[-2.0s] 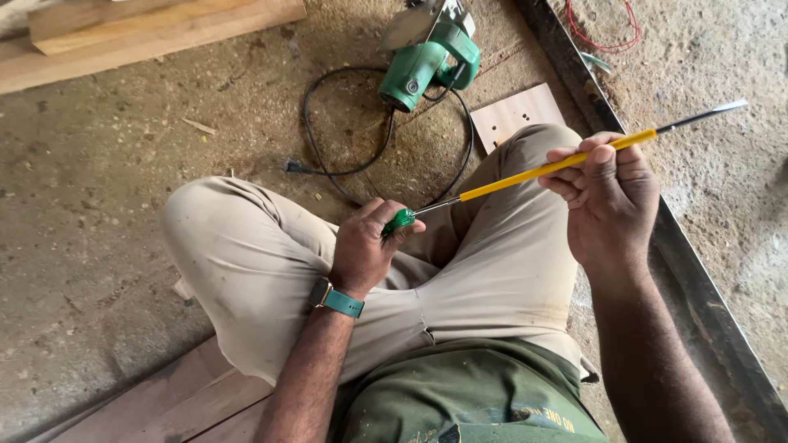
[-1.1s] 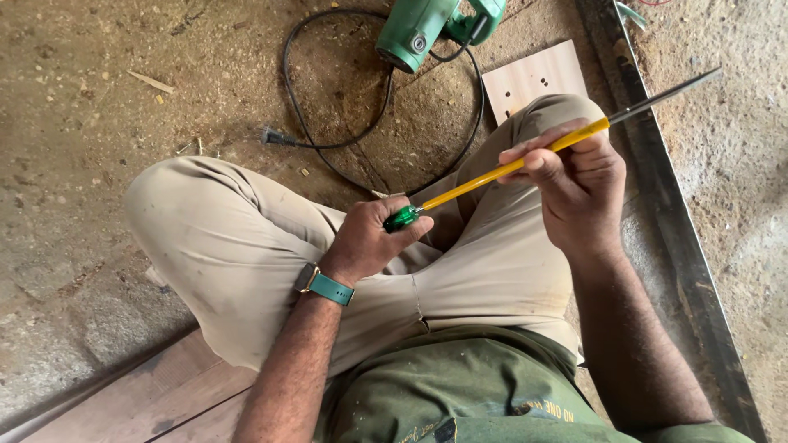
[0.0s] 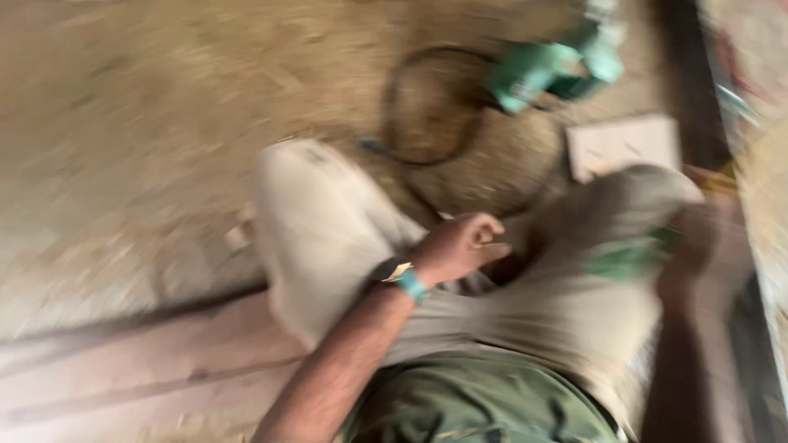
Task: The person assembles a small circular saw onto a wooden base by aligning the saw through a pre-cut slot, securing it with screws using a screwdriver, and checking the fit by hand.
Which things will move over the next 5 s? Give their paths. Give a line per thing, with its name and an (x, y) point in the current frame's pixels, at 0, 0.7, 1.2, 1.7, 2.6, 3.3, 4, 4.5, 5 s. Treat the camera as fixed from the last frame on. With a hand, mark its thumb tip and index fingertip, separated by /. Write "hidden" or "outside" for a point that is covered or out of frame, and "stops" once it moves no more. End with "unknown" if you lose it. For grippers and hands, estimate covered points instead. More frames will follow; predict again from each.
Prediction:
long yellow screwdriver with green handle: (704, 197) hidden hidden hidden (723, 243) (723, 243) (723, 243) hidden hidden
slotted wooden base board: (622, 148) (622, 148) (622, 148) (622, 148) (622, 148) (622, 148) (686, 151) (692, 121) (613, 96)
left hand: (509, 252)/(498, 231) (468, 194)/(467, 183) (290, 246)/(281, 237) (326, 281)/(307, 255) (454, 161)/(450, 141) (477, 202)/(471, 189) (475, 202)/(468, 190) (476, 200)/(468, 188) (469, 162)/(471, 136)
right hand: (693, 218)/(682, 215) (645, 285)/(641, 282) (736, 243)/(747, 229) (687, 188)/(697, 187) (581, 96)/(624, 65) (646, 195)/(681, 170) (735, 147)/(733, 150) (745, 127)/(744, 127) (731, 128)/(710, 120)

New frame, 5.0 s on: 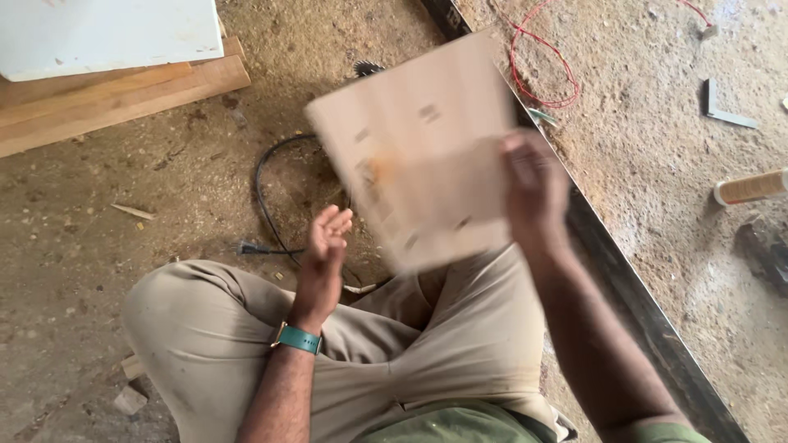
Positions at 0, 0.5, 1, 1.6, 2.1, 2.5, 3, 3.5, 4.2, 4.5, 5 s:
slotted wooden base board: (421, 154) (359, 195) (414, 244) (295, 188) (293, 184) (250, 196) (277, 199) (333, 206) (389, 240) (372, 324) outside
green corded circular saw: (367, 70) (367, 70) (367, 70) (367, 70) (381, 104) (408, 120) (469, 227) (473, 236) (518, 251) (473, 305) outside
left hand: (334, 240)/(334, 212) (338, 235)/(335, 221) (361, 251)/(362, 231) (271, 235)/(277, 229) (257, 233)/(271, 220) (247, 238)/(280, 208) (280, 239)/(306, 208) (318, 250)/(338, 227) (381, 273)/(338, 239) (293, 310)/(269, 268) outside
right hand: (519, 150)/(503, 147) (412, 155)/(419, 136) (439, 220)/(440, 200) (430, 165)/(428, 163) (436, 126)/(414, 128) (430, 143)/(428, 140) (451, 220)/(440, 228) (451, 222)/(435, 228) (445, 228)/(412, 232) (424, 255)/(387, 267) (291, 407)/(275, 440)

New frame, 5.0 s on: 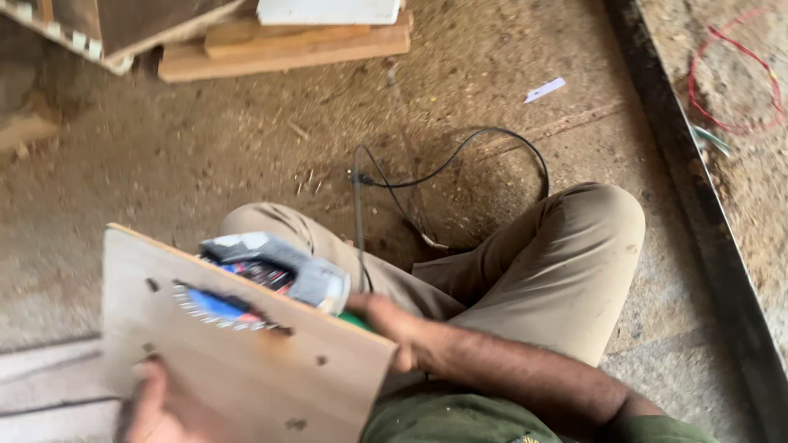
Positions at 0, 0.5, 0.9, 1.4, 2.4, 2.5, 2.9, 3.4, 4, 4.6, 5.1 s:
slotted wooden base board: (240, 351) (307, 354) (347, 287) (338, 314) (458, 199) (456, 198) (458, 188) stops
green corded circular saw: (273, 273) (305, 278) (341, 231) (347, 262) (441, 156) (439, 156) (432, 136) stops
left hand: (155, 362)/(182, 338) (219, 372)/(231, 354) (280, 335)/(279, 314) (244, 313)/(279, 284) (408, 204)/(413, 206) (406, 203)/(411, 202) (397, 193)/(403, 192) (399, 194)/(402, 184) (397, 194)/(401, 180) stops
right hand: (342, 299)/(323, 318) (374, 306)/(362, 315) (415, 260)/(400, 267) (437, 240)/(421, 248) (525, 143)/(508, 154) (525, 143)/(509, 155) (533, 125)/(528, 141) (512, 181)/(523, 171) (519, 180)/(518, 158) (522, 175)/(519, 157) (518, 182)/(521, 170)

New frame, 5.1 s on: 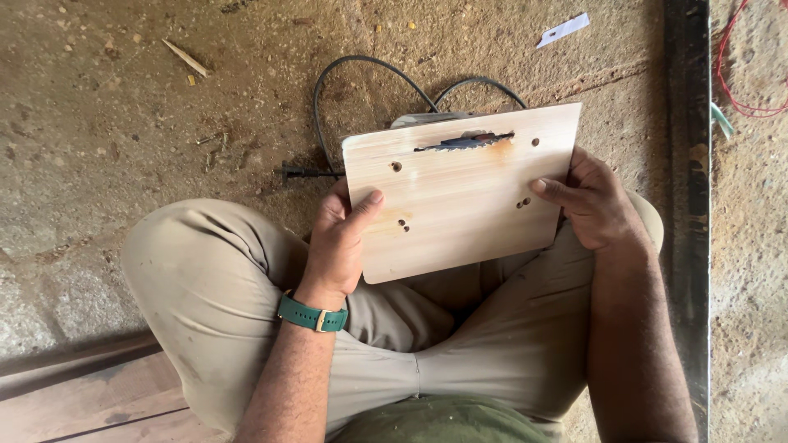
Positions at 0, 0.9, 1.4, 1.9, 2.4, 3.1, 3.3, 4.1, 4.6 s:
slotted wooden base board: (461, 193) (453, 194) (458, 195) (461, 195) (478, 188) (473, 217) (511, 164) (474, 197) (433, 198)
left hand: (376, 196)/(380, 177) (367, 188)/(370, 178) (377, 190)/(384, 178) (380, 188)/(389, 180) (408, 185)/(386, 212) (427, 178)/(428, 174) (455, 183)/(442, 162) (418, 181)/(404, 190) (376, 207)/(373, 200)
right hand: (537, 183)/(533, 158) (523, 186)/(523, 162) (529, 183)/(524, 164) (536, 180)/(526, 162) (553, 171)/(555, 162) (229, 130)/(225, 133) (232, 128)/(228, 129) (495, 162)/(502, 154) (534, 174)/(533, 171)

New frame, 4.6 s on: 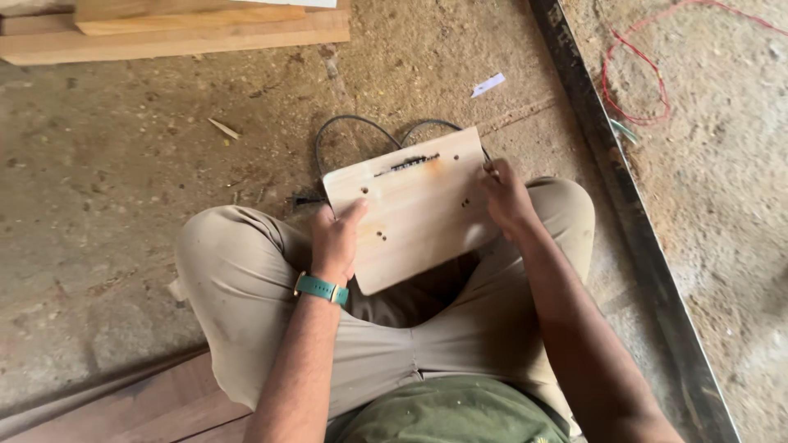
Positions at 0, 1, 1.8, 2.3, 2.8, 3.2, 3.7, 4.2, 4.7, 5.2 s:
slotted wooden base board: (412, 209) (395, 239) (399, 229) stops
small metal screw: hidden (460, 206) (434, 240) (417, 263) (402, 265) (423, 259) (428, 266) stops
left hand: (364, 203)/(362, 203) (348, 242)/(292, 220) (426, 273)/(427, 264) (407, 270)/(409, 259) (384, 270)/(383, 261) (411, 271)/(414, 261) (425, 269)/(426, 259) stops
right hand: (484, 177)/(485, 176) (468, 210)/(469, 204) (437, 277)/(433, 264) (428, 266)/(418, 271) (421, 270)/(411, 271) (426, 270)/(420, 275) (434, 267)/(427, 271) stops

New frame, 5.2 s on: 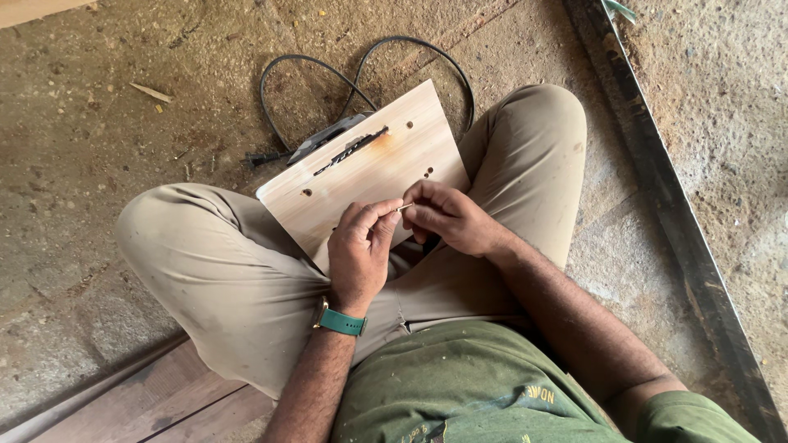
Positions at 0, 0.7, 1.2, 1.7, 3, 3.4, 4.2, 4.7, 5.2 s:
slotted wooden base board: (364, 175) (364, 175) (364, 175) (364, 175) (364, 175) (364, 175) (363, 183) (350, 186) (358, 185)
small metal screw: (405, 206) (401, 207) (391, 201) hidden hidden hidden hidden (624, 121) hidden
left hand: (397, 212)/(397, 201) (394, 210)/(395, 200) (385, 202)/(382, 195) (386, 201)/(385, 195) (405, 221)/(399, 212) (389, 220)/(375, 207) (316, 204)/(273, 201) (312, 208)/(291, 214) (312, 204)/(254, 199)
right hand: (411, 209)/(406, 213) (411, 204)/(403, 214) (400, 201)/(396, 210) (402, 207)/(398, 211) (418, 197)/(413, 200) (440, 186)/(434, 189) (577, 154)/(578, 156) (616, 118)/(610, 120) (430, 98)/(421, 99)

